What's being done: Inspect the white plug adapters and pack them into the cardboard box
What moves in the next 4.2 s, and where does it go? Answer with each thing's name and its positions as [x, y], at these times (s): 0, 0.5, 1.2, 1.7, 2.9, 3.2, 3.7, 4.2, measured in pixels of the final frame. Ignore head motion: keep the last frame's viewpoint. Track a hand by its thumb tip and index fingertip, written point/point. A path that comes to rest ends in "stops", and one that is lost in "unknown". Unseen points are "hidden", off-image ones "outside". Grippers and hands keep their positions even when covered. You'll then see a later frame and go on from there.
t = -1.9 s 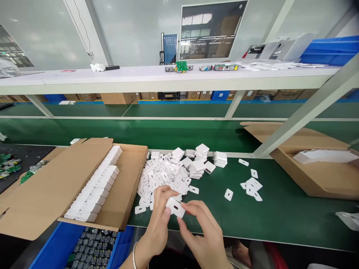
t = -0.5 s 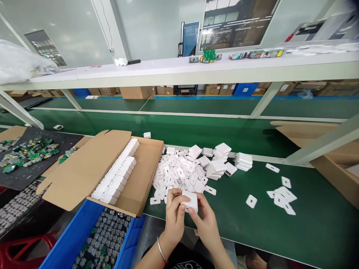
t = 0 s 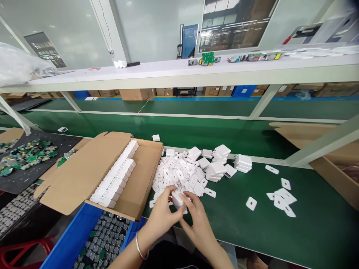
white plug adapter: [178, 200] [132, 148] [136, 158] stops
white plug adapter: [217, 167] [217, 167] [217, 167] [229, 198] [222, 200] stops
white plug adapter: hidden [139, 137] [139, 137] [139, 137] [193, 147] [197, 163] [208, 214] [194, 206]
white slotted cover plate: [210, 192] [210, 192] [214, 194] [242, 210] [241, 207] [241, 208] [241, 215] [203, 207]
left hand: [181, 205]/[177, 189] [135, 158]/[134, 154] [212, 173]/[210, 155] [225, 205]/[235, 191] [197, 152]/[192, 147] [220, 213]/[222, 195] [216, 225]/[221, 208] [196, 205]/[202, 203]
right hand: [183, 213]/[180, 196] [221, 203]/[221, 196] [215, 197]/[214, 193] [240, 213]/[241, 211] [239, 211]/[236, 205] [237, 210]/[235, 205] [234, 220]/[231, 208] [206, 214]/[205, 195]

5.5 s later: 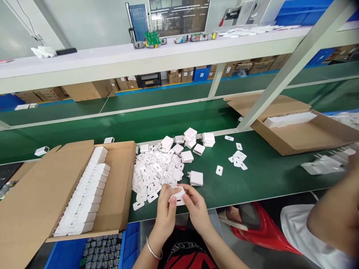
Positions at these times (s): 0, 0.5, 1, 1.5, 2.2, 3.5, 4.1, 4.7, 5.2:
white plug adapter: [178, 196] [179, 195] [179, 197] [169, 201] [103, 159] [107, 161] stops
white plug adapter: [109, 140] [109, 140] [109, 140] [109, 140] [109, 140] [171, 183] [174, 189] [172, 184] [174, 182]
white slotted cover plate: hidden hidden hidden hidden hidden [194, 196] [175, 194] [173, 192] [177, 196]
left hand: [174, 196]/[181, 191] [172, 194]/[181, 191] [165, 194]/[175, 182] [169, 206]/[166, 182] [112, 162]/[105, 160] [175, 187]/[170, 173] [174, 198]/[179, 187] [163, 188]/[178, 185] [171, 192]/[173, 176]
right hand: [182, 194]/[178, 187] [179, 198]/[178, 187] [180, 209]/[181, 187] [179, 208]/[176, 187] [189, 197]/[185, 194] [198, 197]/[196, 190] [177, 191]/[180, 190] [177, 188]/[173, 184] [177, 192]/[176, 182]

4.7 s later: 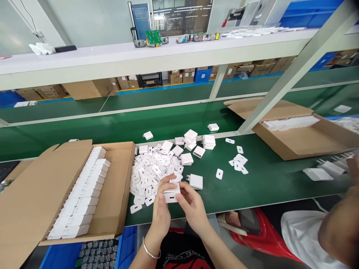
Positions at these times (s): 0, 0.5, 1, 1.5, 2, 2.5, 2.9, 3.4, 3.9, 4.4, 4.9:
white plug adapter: [172, 193] [176, 191] [175, 195] [173, 191] [173, 192] [170, 198] [125, 166] [105, 156] hidden hidden hidden
white slotted cover plate: [172, 197] [176, 201] [175, 205] [173, 202] [173, 202] hidden hidden hidden hidden hidden hidden
white plug adapter: [73, 140] [73, 140] [73, 140] [73, 140] [73, 140] [73, 140] [73, 140] [73, 140] [170, 119] [238, 81] [168, 178]
left hand: [162, 193]/[177, 189] [170, 197]/[172, 180] [168, 202]/[170, 187] [167, 196]/[170, 186] [167, 198]/[170, 186] [173, 204]/[165, 184] [131, 168]/[119, 158] [110, 156]/[104, 155] [161, 136]/[162, 127] [169, 137]/[171, 123] [168, 179]/[166, 164]
right hand: [176, 193]/[172, 188] [176, 197]/[175, 186] [175, 203]/[174, 189] [173, 195]/[173, 189] [171, 198]/[172, 189] [174, 206]/[169, 190] [178, 198]/[178, 180] [206, 187]/[202, 184] [177, 195]/[175, 179] [180, 193]/[174, 188] [182, 195]/[180, 195]

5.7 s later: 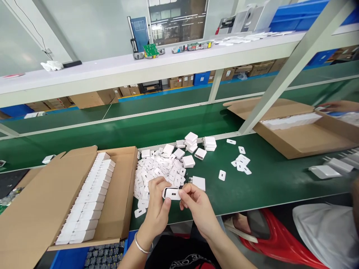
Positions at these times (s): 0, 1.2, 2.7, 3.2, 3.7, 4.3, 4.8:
white plug adapter: [170, 193] [175, 188] [171, 193] [119, 152] [112, 157] stops
white plug adapter: hidden [116, 144] [116, 144] [116, 144] [116, 144] [149, 130] [159, 132]
left hand: [167, 197]/[171, 186] [169, 195]/[174, 187] [171, 202]/[167, 182] [123, 152]/[119, 147] [114, 157]/[103, 154] [149, 142]/[147, 140] [160, 149]/[154, 139]
right hand: [179, 189]/[184, 197] [177, 194]/[175, 182] [173, 203]/[169, 188] [174, 198]/[171, 184] [175, 200]/[169, 188] [174, 201]/[165, 196] [170, 205]/[163, 199]

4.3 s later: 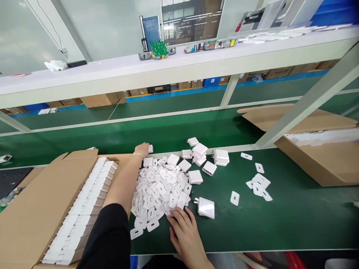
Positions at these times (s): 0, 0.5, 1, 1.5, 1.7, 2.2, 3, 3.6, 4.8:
white plug adapter: [149, 149] [159, 167] [145, 205] [135, 222] [134, 225] [158, 237] [170, 227] [169, 230] [173, 236]
white slotted cover plate: hidden hidden [174, 222] [177, 234] [176, 233] [164, 229] [170, 232] [171, 241] hidden
left hand: [152, 149]/[150, 146] [163, 164]/[156, 152] [157, 195]/[155, 183] [151, 206]/[145, 196] [152, 216]/[145, 198] [150, 224]/[164, 213] [159, 228]/[170, 210] [162, 232]/[171, 225] [164, 253]/[164, 211]
right hand: [175, 226]/[166, 218] [170, 229]/[162, 221] [183, 239]/[173, 229] [183, 240]/[178, 240] [182, 235]/[176, 235] [171, 235]/[166, 231] [173, 229]/[174, 209] [168, 236]/[170, 217] [173, 252]/[175, 219]

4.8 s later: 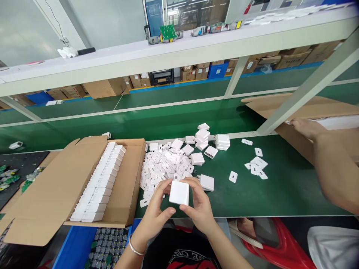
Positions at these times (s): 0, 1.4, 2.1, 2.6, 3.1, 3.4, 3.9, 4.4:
white plug adapter: [179, 193] [121, 147] [121, 146] hidden hidden hidden hidden hidden
white plug adapter: [107, 135] [107, 135] [107, 135] [147, 127] [157, 123] [150, 173] [162, 190] [167, 189]
white slotted cover plate: hidden hidden hidden hidden hidden [183, 181] [177, 192] [173, 191]
left hand: [172, 206]/[171, 179] [124, 145]/[111, 142] [123, 144]/[112, 140] [146, 135]/[141, 132] [155, 143]/[150, 132] [162, 179]/[158, 170] [163, 199]/[169, 181] [164, 187]/[172, 185]
right hand: [180, 205]/[181, 184] [184, 199]/[179, 192] [183, 201]/[177, 194] [187, 203]/[182, 192] [183, 187]/[183, 175] [184, 184]/[180, 178] [183, 202]/[175, 194] [180, 198]/[171, 190]

